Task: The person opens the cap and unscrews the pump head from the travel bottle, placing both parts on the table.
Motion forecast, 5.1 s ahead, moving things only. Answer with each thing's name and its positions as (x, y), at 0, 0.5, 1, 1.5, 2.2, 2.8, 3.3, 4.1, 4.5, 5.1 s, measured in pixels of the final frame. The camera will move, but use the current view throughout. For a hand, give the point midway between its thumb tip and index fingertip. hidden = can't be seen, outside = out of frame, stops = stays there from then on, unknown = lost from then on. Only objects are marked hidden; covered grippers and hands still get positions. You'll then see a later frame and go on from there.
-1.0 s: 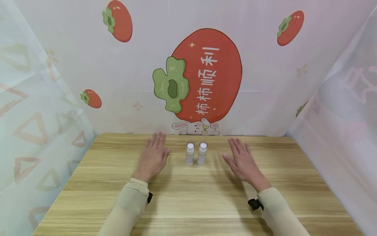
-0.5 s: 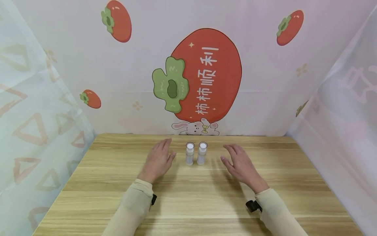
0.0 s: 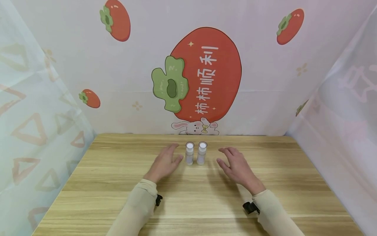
clear travel bottle body: (189, 158) (189, 158) (189, 158) (189, 157) (188, 158) (187, 160) (190, 164) (194, 165) stops
clear plastic cap: (190, 146) (190, 146) (190, 147) (189, 146) (193, 149) (200, 156) (204, 163) (208, 165) stops
white pump head: (190, 149) (190, 149) (190, 149) (189, 149) (192, 151) (197, 158) (201, 163) (205, 165) stops
left hand: (177, 151) (184, 154) (188, 154) (189, 155) (189, 156) (190, 161) (192, 165) (195, 166) stops
right hand: (216, 156) (212, 158) (210, 159) (210, 160) (207, 161) (204, 163) (202, 165) (202, 168) stops

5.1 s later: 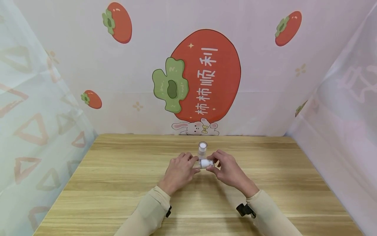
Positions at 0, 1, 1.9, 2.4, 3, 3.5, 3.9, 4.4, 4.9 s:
clear travel bottle body: (196, 165) (195, 164) (196, 165) (196, 165) (193, 164) (189, 165) stops
clear plastic cap: (209, 163) (209, 164) (210, 164) (212, 163) (216, 161) (220, 158) (222, 157) (221, 159) (220, 160)
white pump head: (206, 163) (205, 164) (206, 164) (206, 164) (203, 163) stops
left hand: (196, 165) (196, 166) (197, 167) (197, 167) (192, 166) stops
right hand: (204, 166) (204, 166) (205, 167) (205, 166) (209, 163) (213, 159) stops

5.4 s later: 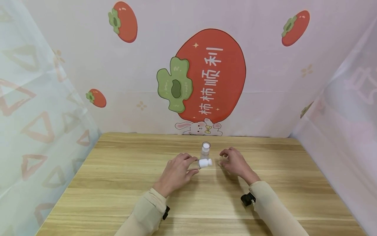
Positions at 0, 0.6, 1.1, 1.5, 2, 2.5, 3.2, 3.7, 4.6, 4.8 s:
clear travel bottle body: (194, 165) (194, 165) (195, 166) (197, 164) (198, 162) (199, 161) (201, 162) stops
white pump head: (205, 163) (205, 163) (206, 163) (208, 162) (209, 161) (210, 160) (212, 161) stops
left hand: (196, 167) (195, 167) (197, 167) (198, 165) (199, 163) (199, 162) (201, 162) stops
right hand: (218, 160) (217, 160) (218, 158) (218, 157) (214, 163) (210, 164) (205, 164) stops

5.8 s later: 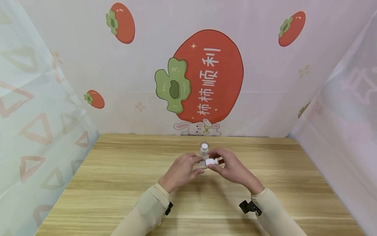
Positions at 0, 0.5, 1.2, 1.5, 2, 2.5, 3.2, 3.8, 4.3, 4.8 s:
white pump head: (211, 162) (211, 162) (212, 163) (213, 163) (214, 163) (214, 164) (218, 163) (226, 159) (234, 157) (237, 156)
right hand: (205, 162) (206, 165) (205, 166) (205, 166) (207, 167) (208, 168) (211, 167) (220, 162) (227, 157) (232, 155)

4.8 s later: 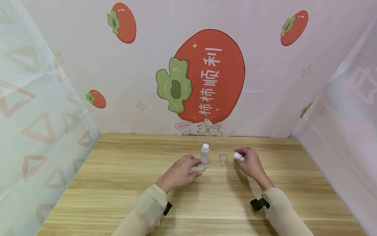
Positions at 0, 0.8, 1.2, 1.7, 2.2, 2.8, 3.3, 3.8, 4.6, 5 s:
clear travel bottle body: (198, 168) (197, 167) (197, 166) (197, 166) (196, 163) (188, 157) (181, 155) (173, 154) (165, 153) (165, 154)
white pump head: (239, 157) (237, 159) (237, 159) (236, 159) (230, 165) stops
left hand: (199, 170) (199, 168) (199, 168) (199, 167) (198, 164) (189, 157) (181, 155) (173, 154) (166, 154) (164, 154)

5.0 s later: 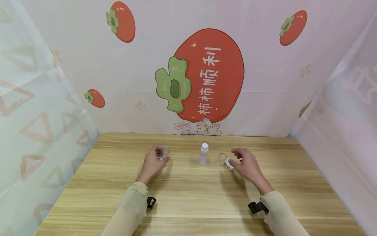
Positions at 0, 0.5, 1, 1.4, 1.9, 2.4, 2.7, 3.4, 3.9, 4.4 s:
left hand: (163, 154) (162, 154) (159, 153) (159, 154) (159, 151) (162, 145) (170, 143) (189, 149) (197, 152) (199, 154)
right hand: (228, 157) (228, 157) (228, 157) (227, 157) (227, 157) (227, 158) (225, 159) (222, 161) stops

